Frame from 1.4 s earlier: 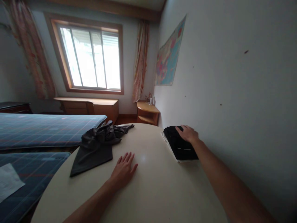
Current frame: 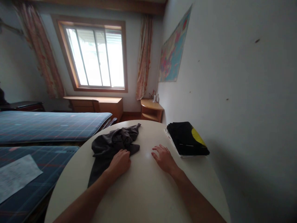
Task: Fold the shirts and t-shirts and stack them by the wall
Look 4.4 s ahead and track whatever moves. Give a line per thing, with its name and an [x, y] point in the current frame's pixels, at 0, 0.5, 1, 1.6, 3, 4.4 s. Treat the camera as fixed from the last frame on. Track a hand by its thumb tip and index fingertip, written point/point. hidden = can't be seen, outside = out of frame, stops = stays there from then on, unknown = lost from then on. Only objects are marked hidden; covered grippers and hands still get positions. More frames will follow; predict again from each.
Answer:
gray t-shirt with black lettering: [113, 147] [134, 166] [138, 169] [137, 174] [140, 174] [130, 172]
left hand: [127, 159]/[130, 158] [143, 159]/[144, 157] [125, 144]/[124, 143] [140, 158]/[140, 146] [133, 160]/[137, 162] [122, 157]/[125, 153]
right hand: [153, 153]/[152, 150] [151, 156]/[150, 151] [168, 145]/[168, 143] [156, 149]/[154, 147] [154, 158]/[152, 146] [156, 169]/[156, 160]

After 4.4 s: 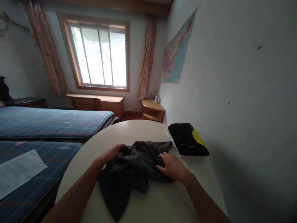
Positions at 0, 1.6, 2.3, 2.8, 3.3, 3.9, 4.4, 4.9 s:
gray t-shirt with black lettering: [134, 168] [136, 148] [136, 155] [136, 144] [137, 141] [137, 143] stops
left hand: [126, 154]/[128, 151] [120, 116]/[117, 105] unknown
right hand: [158, 167]/[158, 159] [164, 117]/[165, 112] [159, 168]/[156, 162] [153, 147]/[157, 135] [167, 150]/[162, 149] [163, 161]/[158, 155] [171, 155]/[162, 151] [179, 151]/[173, 146]

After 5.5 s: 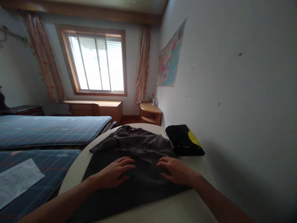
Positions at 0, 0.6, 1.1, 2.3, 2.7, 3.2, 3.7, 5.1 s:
gray t-shirt with black lettering: [135, 166] [135, 171] [132, 174] [123, 169] stops
left hand: [126, 178]/[135, 169] [130, 166]/[133, 164] [116, 151]/[111, 149] [135, 150]/[133, 141] [141, 153]/[140, 144] [138, 149]/[136, 143] [136, 149]/[133, 142] [132, 145]/[130, 139]
right hand: [163, 175]/[158, 169] [155, 198]/[151, 190] [146, 222]/[135, 201] [158, 145]/[156, 143] [161, 133]/[159, 133] [144, 137]/[148, 134] [153, 136]/[156, 134] [140, 137]/[139, 132]

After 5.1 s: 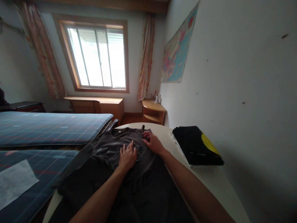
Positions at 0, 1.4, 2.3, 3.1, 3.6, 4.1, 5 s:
gray t-shirt with black lettering: [123, 178] [122, 178] [123, 179] [123, 179] [122, 177] [130, 175] [132, 186]
left hand: [135, 149]/[133, 142] [136, 151]/[136, 143] [138, 150]/[139, 143] [137, 146]/[136, 139] [143, 149]/[140, 142] [152, 146]/[151, 141] [149, 156]/[147, 147]
right hand: [144, 140]/[144, 135] [142, 150]/[144, 147] [148, 146]/[150, 140] [150, 146]/[151, 142] [153, 144]/[151, 142] [163, 142]/[165, 137] outside

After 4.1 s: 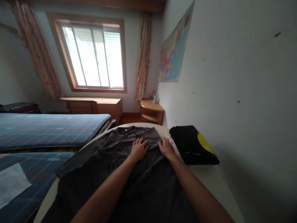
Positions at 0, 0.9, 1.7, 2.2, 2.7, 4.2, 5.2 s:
gray t-shirt with black lettering: [126, 176] [126, 187] [126, 187] [126, 187] [126, 187] [123, 181] [119, 186]
left hand: [148, 146]/[148, 141] [145, 156]/[143, 147] [145, 160]/[144, 151] [146, 160]/[144, 151] [147, 163]/[149, 152] [138, 148]/[141, 141] [141, 147]/[140, 142]
right hand: [160, 142]/[161, 137] outside outside unknown

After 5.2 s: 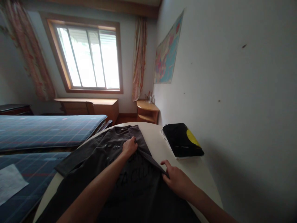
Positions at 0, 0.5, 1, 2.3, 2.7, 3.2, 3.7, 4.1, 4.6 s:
gray t-shirt with black lettering: [116, 177] [110, 175] [109, 174] [112, 175] [114, 175] [132, 170] [135, 173] stops
left hand: [136, 143]/[135, 139] [132, 142]/[132, 139] [129, 143]/[130, 136] [135, 153]/[131, 144] [141, 153]/[137, 145] [157, 148]/[153, 141] outside/[172, 205] outside [164, 210]/[169, 212]
right hand: [165, 175]/[161, 166] [141, 222]/[131, 191] outside/[118, 220] [147, 167]/[150, 169] [150, 161]/[153, 164] [167, 159]/[166, 155] [164, 163]/[161, 158] [161, 160]/[161, 159] [147, 156]/[150, 149]

